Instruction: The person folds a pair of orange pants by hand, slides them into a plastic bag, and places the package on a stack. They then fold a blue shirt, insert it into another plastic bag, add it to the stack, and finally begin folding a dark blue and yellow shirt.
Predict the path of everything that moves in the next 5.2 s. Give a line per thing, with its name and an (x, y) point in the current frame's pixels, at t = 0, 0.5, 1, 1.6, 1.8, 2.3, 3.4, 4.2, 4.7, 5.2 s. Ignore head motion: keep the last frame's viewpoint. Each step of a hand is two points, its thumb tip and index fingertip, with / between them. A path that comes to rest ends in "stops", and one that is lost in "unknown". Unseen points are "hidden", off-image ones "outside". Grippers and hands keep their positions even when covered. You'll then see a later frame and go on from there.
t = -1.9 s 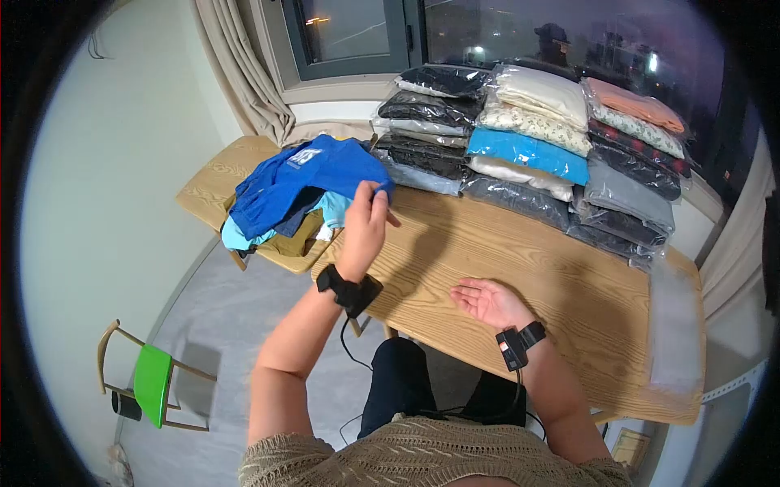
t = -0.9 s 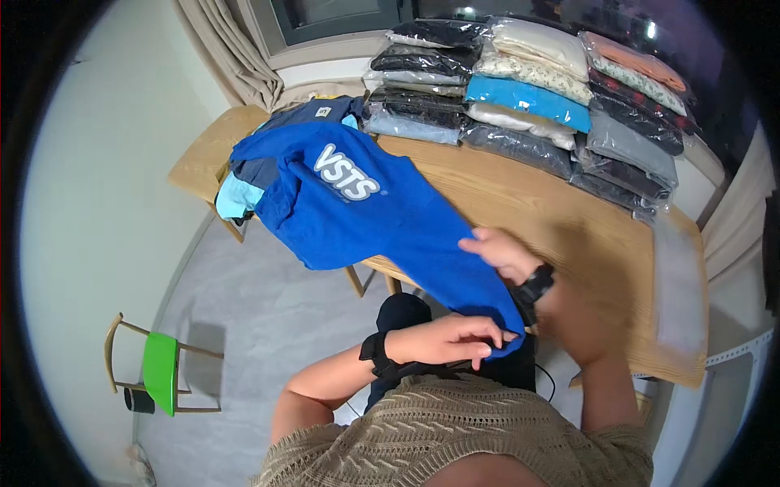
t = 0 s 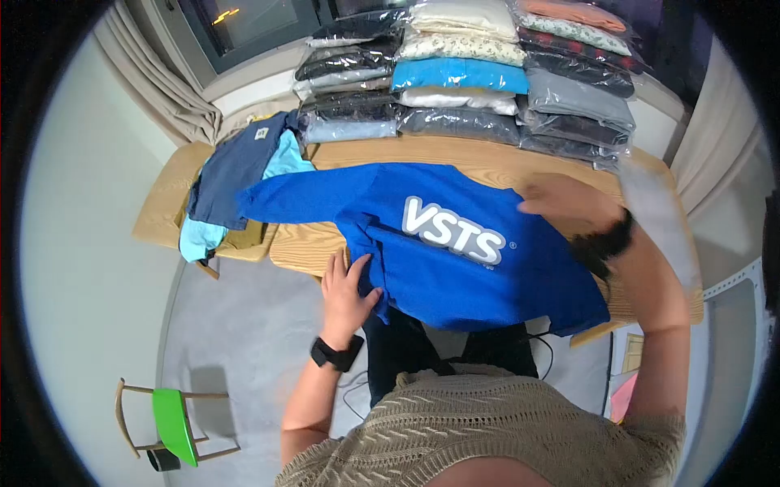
blue VSTS sweatshirt: (445, 250) (432, 237) (454, 225) (487, 230) (487, 230) (479, 239) (473, 229) (482, 229) (477, 228) (464, 234)
left hand: (376, 293)/(365, 255) (365, 291)/(353, 293) (351, 141)/(352, 141) (350, 234)/(347, 219) (355, 296)/(357, 305) (373, 301)/(379, 306) (363, 260)/(372, 248) (475, 266)/(479, 256) (422, 225)/(415, 208) (363, 240)/(363, 212)
right hand: (525, 208)/(524, 194) (456, 159)/(454, 159) (544, 147)/(549, 145) (617, 262)/(612, 260) (603, 336)/(603, 328) (593, 327)/(591, 308) (575, 309)/(582, 308) (530, 282)/(521, 279) (580, 272)/(587, 270) (585, 277)/(592, 270)

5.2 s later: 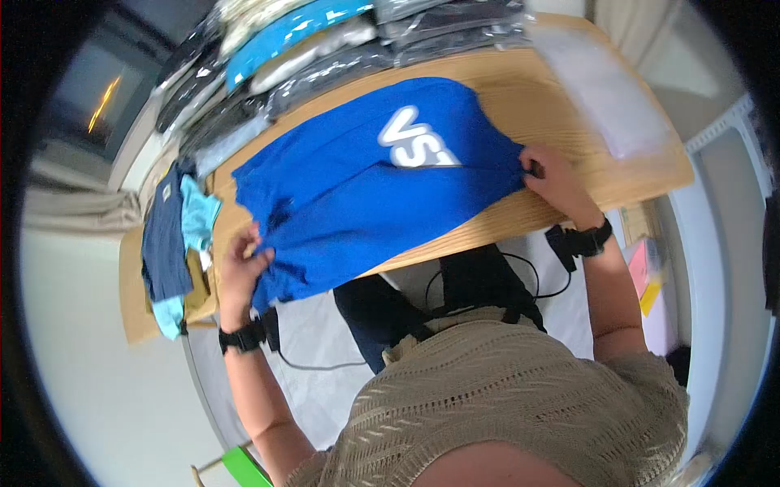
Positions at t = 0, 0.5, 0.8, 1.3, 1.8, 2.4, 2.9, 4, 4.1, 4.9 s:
blue VSTS sweatshirt: (372, 189) (368, 188) (366, 187) (373, 188) (375, 188) (361, 185) (376, 179) (388, 204) (392, 197) (402, 181)
left hand: (269, 255)/(257, 228) (275, 264)/(258, 235) (274, 260)/(259, 234) (334, 286)/(316, 248) (227, 226)/(223, 214) (247, 203)/(243, 192) (247, 192)/(246, 179) (356, 149)/(384, 129) (365, 153)/(392, 136) (363, 296)/(354, 288)
right hand: (529, 179)/(534, 168) (530, 179)/(531, 167) (534, 181)/(523, 160) (478, 221)/(458, 194) (408, 112)/(417, 96) (335, 75)/(336, 70) (397, 42)/(402, 41) (433, 202)/(407, 195) (448, 186)/(419, 176) (477, 99)/(465, 92)

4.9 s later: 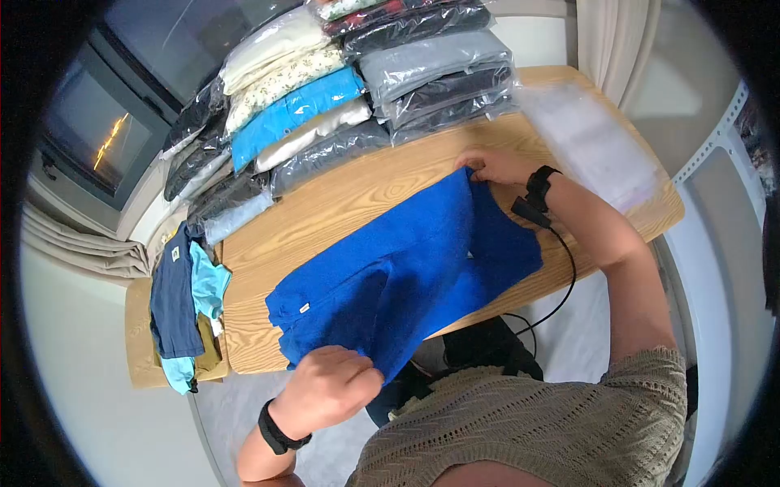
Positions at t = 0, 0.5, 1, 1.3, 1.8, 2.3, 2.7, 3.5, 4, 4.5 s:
blue VSTS sweatshirt: (402, 268) (400, 280) (386, 283) (393, 279) (385, 283) (379, 293) (377, 296) (396, 294) (400, 300) (404, 300)
left hand: (371, 386)/(363, 381) (285, 320)/(268, 315) (252, 309)/(246, 297) (270, 312)/(273, 309) (243, 305)/(256, 311) (258, 328)/(275, 338) (271, 315)/(280, 330) (288, 364)/(315, 369) (298, 358)/(327, 347) (308, 352)/(314, 341)
right hand: (469, 180)/(458, 174) (474, 176)/(469, 175) (472, 177)/(468, 173) (474, 175)/(470, 172) (475, 174)/(470, 169) (466, 203)/(457, 180) (389, 315)/(377, 288) (427, 311)/(406, 286) (436, 311)/(416, 288) (393, 355)/(375, 329)

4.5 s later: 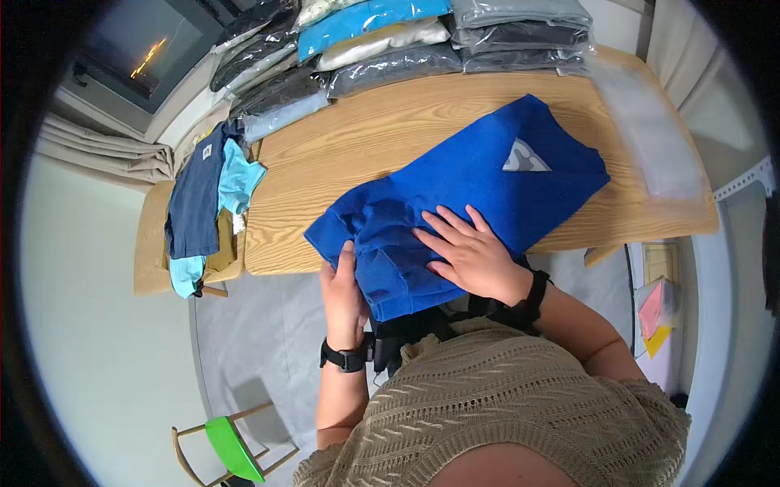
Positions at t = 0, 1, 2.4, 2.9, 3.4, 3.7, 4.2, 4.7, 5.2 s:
blue VSTS sweatshirt: (461, 207) (504, 184) (497, 189) (507, 174) (499, 174) (494, 179) (496, 180) (487, 181) (495, 136)
left hand: (346, 243)/(354, 235) (415, 174)/(419, 166) (438, 211)/(448, 214) (506, 153)/(498, 146) (516, 189)/(507, 155) (518, 192)/(508, 162) (500, 163)/(501, 136) (468, 133)/(447, 133) (487, 129)/(485, 116)
right hand: (435, 266)/(423, 233) (507, 193)/(490, 168) (497, 231)/(490, 192) (506, 203)/(497, 174) (575, 174)/(530, 172) (554, 197)/(520, 207) (539, 213)/(544, 179) (519, 221)/(517, 186) (535, 184)/(535, 149)

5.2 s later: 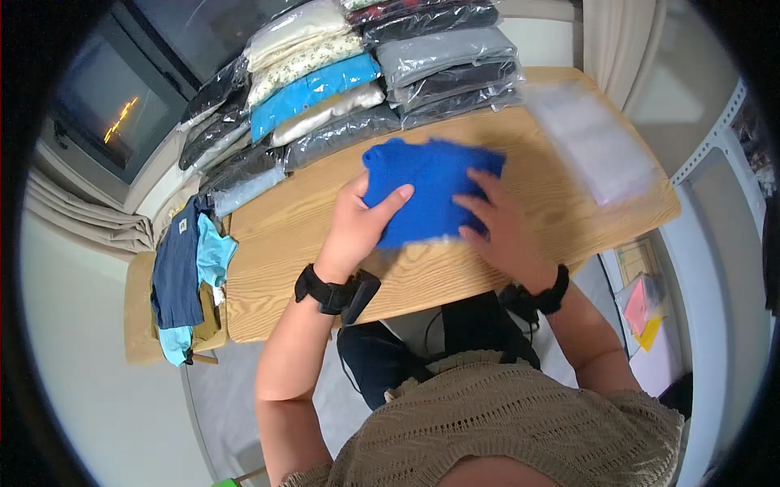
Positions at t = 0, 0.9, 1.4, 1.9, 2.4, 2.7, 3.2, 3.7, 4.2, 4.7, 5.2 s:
blue VSTS sweatshirt: (429, 192) (436, 227) stops
clear plastic bag: hidden (592, 143) (594, 139) (593, 138) (593, 137) (595, 138) (595, 138) (602, 143) (632, 143) (668, 194) (714, 207)
left hand: (410, 194)/(408, 180) (455, 308)/(454, 259) (453, 306)/(455, 259) (454, 306)/(455, 260) stops
right hand: (469, 231)/(462, 199) (515, 199)/(504, 196) (590, 190)/(596, 180) (577, 189)/(586, 185) (604, 164)/(602, 166) (610, 164)/(607, 164) (632, 180)/(626, 176) (630, 189)/(625, 186) (632, 189)/(626, 184) (673, 210)/(671, 204) (706, 220)/(704, 223)

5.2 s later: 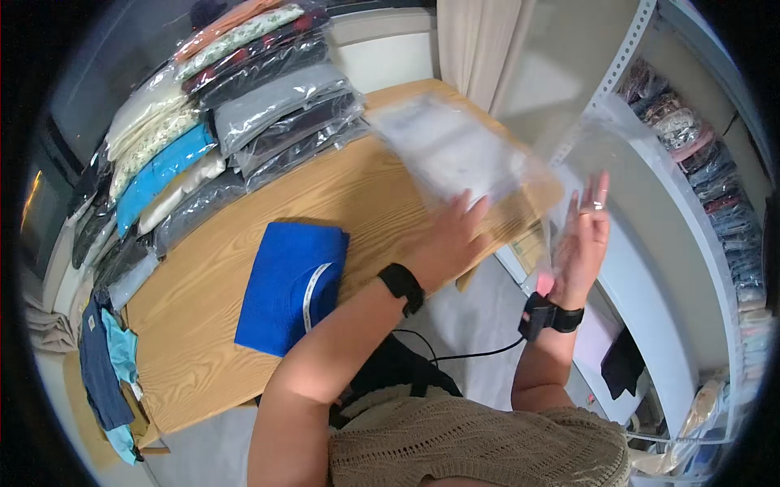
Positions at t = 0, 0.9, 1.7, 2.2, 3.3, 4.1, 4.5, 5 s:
blue VSTS sweatshirt: (291, 286) (270, 308) (218, 337) (276, 306) (411, 244) (358, 317) (333, 353) (273, 329)
clear plastic bag: (591, 195) (230, 344) (219, 341) (230, 352) (211, 343) (217, 341) (211, 346) (194, 343)
left hand: (486, 245)/(479, 196) (182, 380)/(195, 373) (185, 390)/(201, 382) (183, 393)/(197, 385) (275, 391)/(254, 364) (290, 394)/(267, 368) (261, 396)/(240, 361) (259, 398)/(239, 362)
right hand: (584, 210)/(582, 214) (283, 349)/(268, 330) (200, 426)/(179, 407) (335, 292)/(334, 290) (453, 238)/(439, 224) (399, 296)/(376, 283) (365, 309)/(346, 306) (292, 297)/(283, 298)

